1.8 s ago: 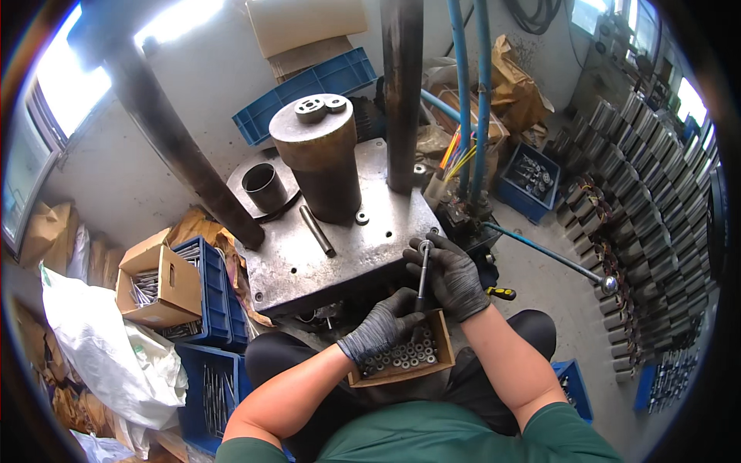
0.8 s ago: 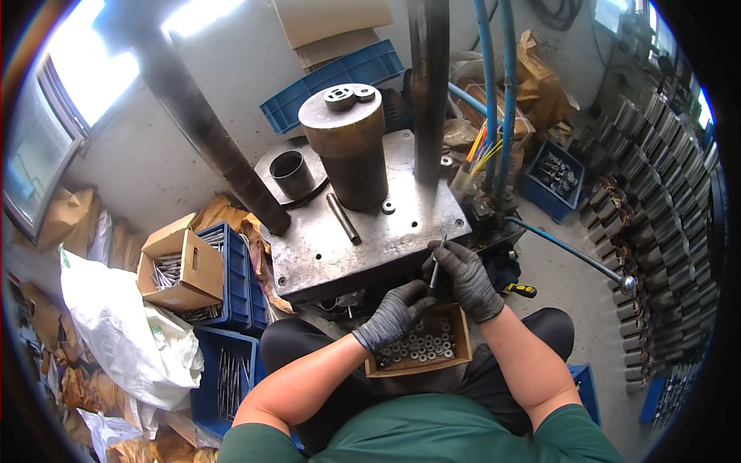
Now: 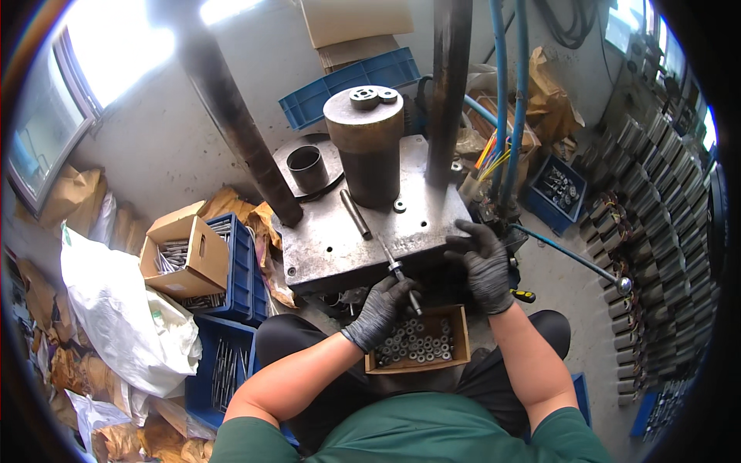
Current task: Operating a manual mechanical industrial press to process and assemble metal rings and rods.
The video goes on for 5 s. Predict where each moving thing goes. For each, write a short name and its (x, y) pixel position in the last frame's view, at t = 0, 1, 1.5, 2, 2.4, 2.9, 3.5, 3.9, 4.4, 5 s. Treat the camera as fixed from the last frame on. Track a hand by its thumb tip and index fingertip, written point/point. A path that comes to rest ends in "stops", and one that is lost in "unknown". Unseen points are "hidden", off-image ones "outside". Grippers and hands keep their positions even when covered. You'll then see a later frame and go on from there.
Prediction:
steel shaft with bearing: (399, 275) (368, 249) (334, 87) (347, 78) (346, 77) (351, 78) (357, 72) (359, 69) (356, 68) (360, 74)
long metal tube: (355, 214) (345, 181) (284, 53) (326, 25) (327, 27) (339, 24) (346, 20) (351, 18) (346, 18) (351, 24)
blue lever with ball knob: (572, 255) (564, 246) (562, 245) (562, 244) (561, 244) (555, 262) (553, 268) (554, 265) (553, 262) (558, 252)
left hand: (410, 282)/(414, 283) (379, 258)/(377, 255) (341, 87)/(340, 85) (354, 75)/(351, 74) (355, 82)/(358, 78) (362, 72)/(362, 72) (365, 72)/(364, 76) (369, 71)/(369, 73) (368, 77)/(368, 73) (368, 79)/(364, 72)
right hand: (460, 251)/(462, 228) (584, 266)/(596, 218) (580, 277)/(576, 260) (580, 279)/(574, 262) (579, 281)/(574, 264) (571, 324)/(566, 307) (575, 330)/(575, 326) (577, 323)/(576, 317) (579, 321)/(577, 315) (584, 284)/(588, 268)

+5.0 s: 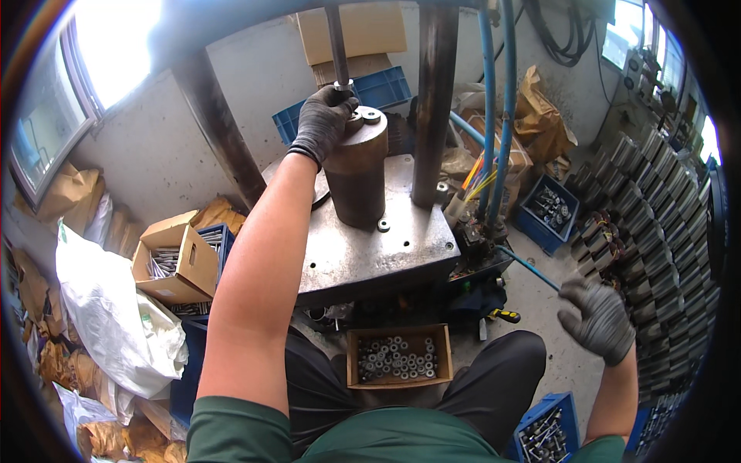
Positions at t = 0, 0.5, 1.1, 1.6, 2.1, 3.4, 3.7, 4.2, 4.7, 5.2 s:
small metal bearing ring: (383, 225) (383, 225) (383, 225) (383, 225) (383, 225) (383, 225) (388, 220) (397, 211) (409, 200) (390, 158)
blue lever with ball knob: (537, 273) (552, 231) (535, 284) (534, 283) (536, 283) (544, 207) (550, 210) (575, 280) stops
left hand: (352, 99)/(349, 92) (328, 84)/(331, 83) (336, 82)/(345, 85) (337, 90)/(345, 89) (334, 93)/(345, 94) (364, 170)/(369, 158) (389, 242)/(385, 228) (399, 276)/(405, 258) (423, 214)/(420, 187) (345, 91)/(336, 89)
right hand: (564, 305)/(569, 289) (589, 169)/(589, 153) (556, 345)/(555, 334) (557, 342)/(554, 336) (562, 338)/(557, 329) (560, 127)/(562, 123) (544, 119)/(560, 122) (580, 248)/(584, 217) (420, 239)/(420, 219) (369, 122)/(372, 113)

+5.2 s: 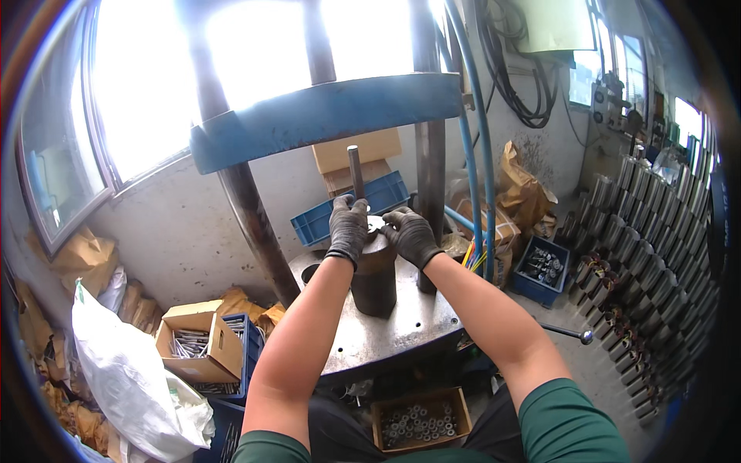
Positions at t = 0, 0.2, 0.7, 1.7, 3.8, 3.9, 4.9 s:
steel shaft with bearing: (361, 211) (368, 214) (364, 213) (373, 206) (373, 213) (374, 213) (379, 213)
long metal tube: (357, 174) (362, 177) (316, 201) (352, 158) (364, 156) stops
cylindrical rotor core: (368, 223) (368, 221) (367, 214) (375, 204) (377, 208) stops
small metal bearing ring: (404, 257) (398, 246) (383, 221) (384, 228) stops
blue lever with ball knob: (556, 330) (556, 330) (556, 330) (540, 320) (534, 331) (534, 332) (534, 337)
left hand: (362, 201)/(354, 197) (376, 203)/(365, 206) (350, 198)/(347, 200) (370, 178)/(369, 185) (376, 177)/(372, 182) stops
right hand: (384, 227)/(385, 218) (382, 223)/(381, 219) (380, 228)/(384, 213) (562, 336)/(566, 328) (557, 367)/(555, 364) (558, 373)/(555, 369) (558, 380)/(556, 373)

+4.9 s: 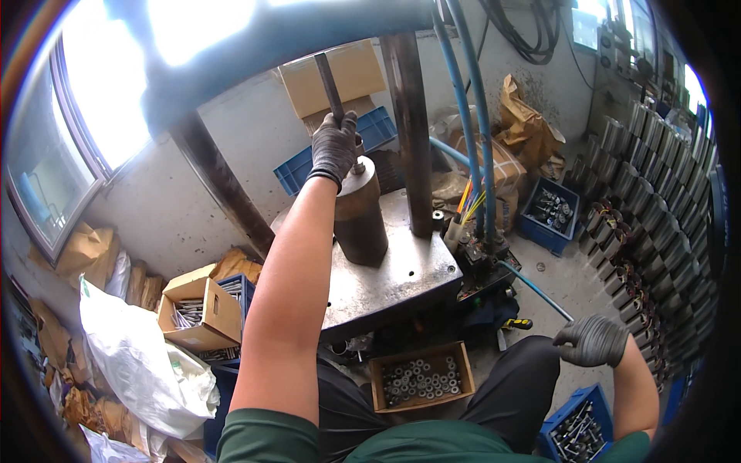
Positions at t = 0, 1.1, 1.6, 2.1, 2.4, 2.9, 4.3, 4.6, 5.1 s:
steel shaft with bearing: (353, 153) (353, 154) (354, 154) (354, 156) (353, 155) (353, 155) (378, 301) (408, 337) (446, 323)
long metal tube: (331, 89) (328, 92) (329, 92) (329, 94) (328, 92) (328, 92) (339, 275) stops
cylindrical rotor core: (354, 144) (355, 144) (355, 145) (355, 147) (354, 146) (354, 146) (382, 303) (417, 350) (452, 343)
small metal bearing ring: (359, 169) (359, 169) (359, 169) (359, 169) (359, 169) (359, 169) (397, 314) (427, 363) (447, 353)
blue lever with ball knob: (538, 293) (539, 286) (539, 287) (538, 288) (538, 287) (539, 266) (557, 277) stops
left hand: (352, 112)/(348, 120) (350, 112)/(346, 124) (351, 113)/(347, 125) (352, 113)/(349, 126) (350, 113)/(347, 126) (351, 115)/(346, 123) (358, 277)/(374, 287) (417, 321)/(420, 332) (422, 333)/(426, 325)
right hand: (565, 345)/(562, 336) (563, 339)/(559, 333) (564, 338)/(560, 332) (565, 338)/(560, 333) (566, 335)/(559, 328) (570, 258)/(573, 252) (495, 338)/(498, 331) (446, 351)/(442, 342) (467, 320)/(451, 339)

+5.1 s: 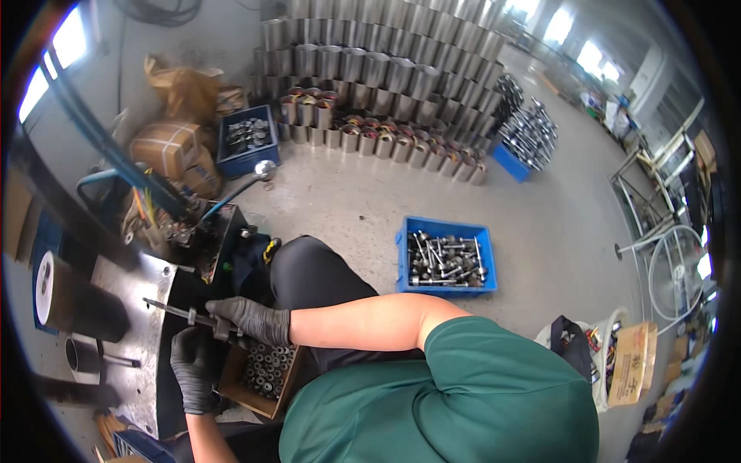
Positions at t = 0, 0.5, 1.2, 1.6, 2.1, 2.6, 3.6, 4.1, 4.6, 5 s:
steel shaft with bearing: (199, 318) (398, 225) (437, 247) hidden hidden hidden hidden hidden hidden hidden
cylindrical rotor core: (222, 328) (400, 246) hidden hidden hidden hidden hidden hidden hidden hidden
small metal bearing ring: (236, 335) (402, 263) hidden hidden hidden hidden hidden hidden hidden hidden
left hand: (204, 340)/(200, 332) (221, 370)/(221, 360) (233, 380)/(227, 373) (237, 372)/(229, 365) outside outside outside outside outside outside
right hand: (211, 299)/(219, 325) (407, 229)/(404, 239) (430, 242)/(433, 230) (419, 231)/(405, 225) (244, 266)/(237, 261) (230, 275)/(214, 278) (247, 240)/(240, 242) (249, 248)/(241, 251) (253, 260)/(243, 263) (251, 261)/(244, 270)

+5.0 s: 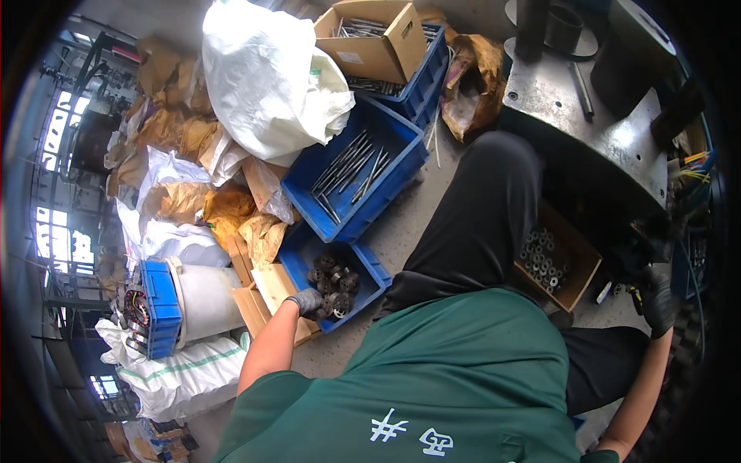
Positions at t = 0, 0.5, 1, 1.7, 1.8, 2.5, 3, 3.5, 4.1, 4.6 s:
rotor core with dull face: hidden (294, 261) (479, 77) (547, 83) stops
dark rotor core: hidden hidden hidden hidden hidden (475, 95) (609, 109) (627, 163) (627, 170) (629, 169)
left hand: (319, 309)/(323, 305) (289, 260)/(280, 260) (446, 78)/(439, 74) (512, 106)/(493, 77) (512, 103)/(495, 76) (482, 95)/(478, 88) (612, 128)/(616, 101) (623, 129)/(623, 104) (623, 177)/(638, 154) (621, 174)/(637, 151)
right hand: (641, 286)/(638, 277) (633, 290)/(644, 248) (624, 279)/(623, 273) (622, 283)/(623, 275) (622, 281)/(623, 273) (623, 283)/(623, 277) (622, 285)/(622, 279) (620, 303)/(619, 299) (624, 284)/(626, 267) (630, 264)/(636, 265)

